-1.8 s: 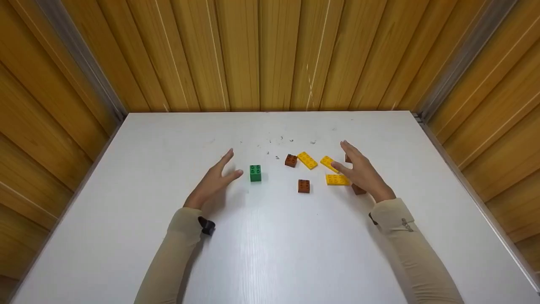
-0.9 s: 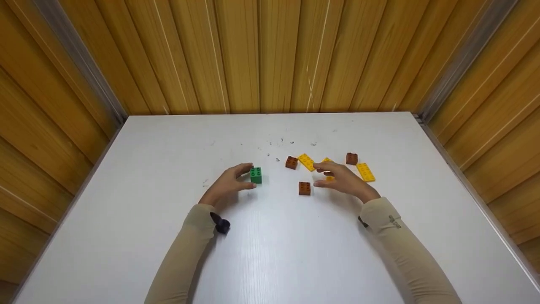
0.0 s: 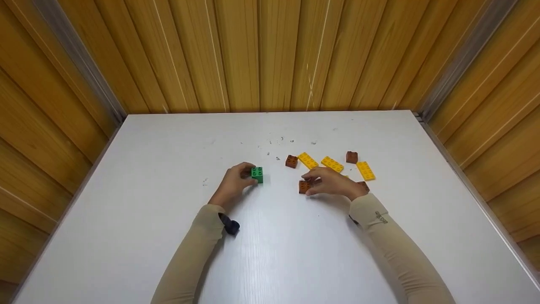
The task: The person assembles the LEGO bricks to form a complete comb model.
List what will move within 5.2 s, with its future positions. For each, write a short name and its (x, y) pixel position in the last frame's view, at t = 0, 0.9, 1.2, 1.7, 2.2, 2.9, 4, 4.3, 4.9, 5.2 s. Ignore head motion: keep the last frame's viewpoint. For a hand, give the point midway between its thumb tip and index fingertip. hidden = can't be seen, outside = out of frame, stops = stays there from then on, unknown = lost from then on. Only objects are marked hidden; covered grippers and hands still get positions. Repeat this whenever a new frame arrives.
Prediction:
green square brick: (257, 175) (261, 181) (263, 185) (271, 194) (274, 196) (274, 198) (276, 203) stops
brown square brick: (304, 187) (302, 187) (301, 185) (293, 186) (286, 187) (278, 190) (275, 192) stops
left hand: (261, 178) (265, 185) (267, 189) (275, 197) (278, 200) stops
right hand: (308, 188) (307, 190) (304, 188) (297, 190) (290, 193) (283, 194) stops

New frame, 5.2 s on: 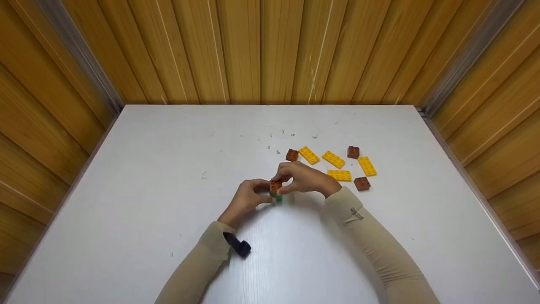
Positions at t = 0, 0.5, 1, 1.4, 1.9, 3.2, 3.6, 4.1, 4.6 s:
right hand: (280, 191) (280, 191) (280, 191) (281, 190) (294, 178) (333, 158) (336, 159) (337, 161) (335, 164)

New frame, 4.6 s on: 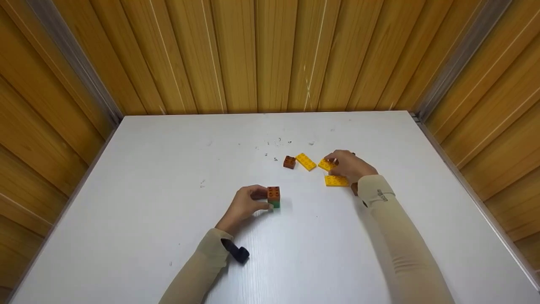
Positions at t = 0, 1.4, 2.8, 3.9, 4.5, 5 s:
flat yellow plate: (327, 165) (326, 165) (302, 176) (284, 187) (280, 190) (279, 191)
right hand: (331, 170) (327, 168) (304, 181) (287, 191) (283, 194) (282, 193)

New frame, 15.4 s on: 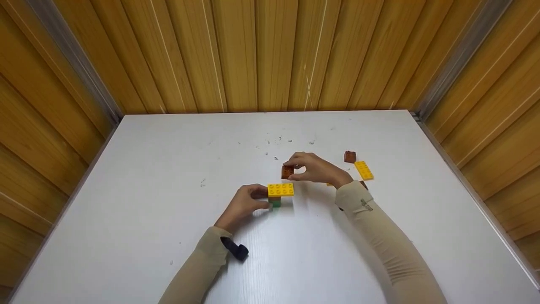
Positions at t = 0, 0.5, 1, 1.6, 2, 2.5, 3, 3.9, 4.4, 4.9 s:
brown square brick: (288, 171) (284, 172) (278, 177) (275, 183) stops
right hand: (291, 175) (288, 175) (281, 181) (278, 189) stops

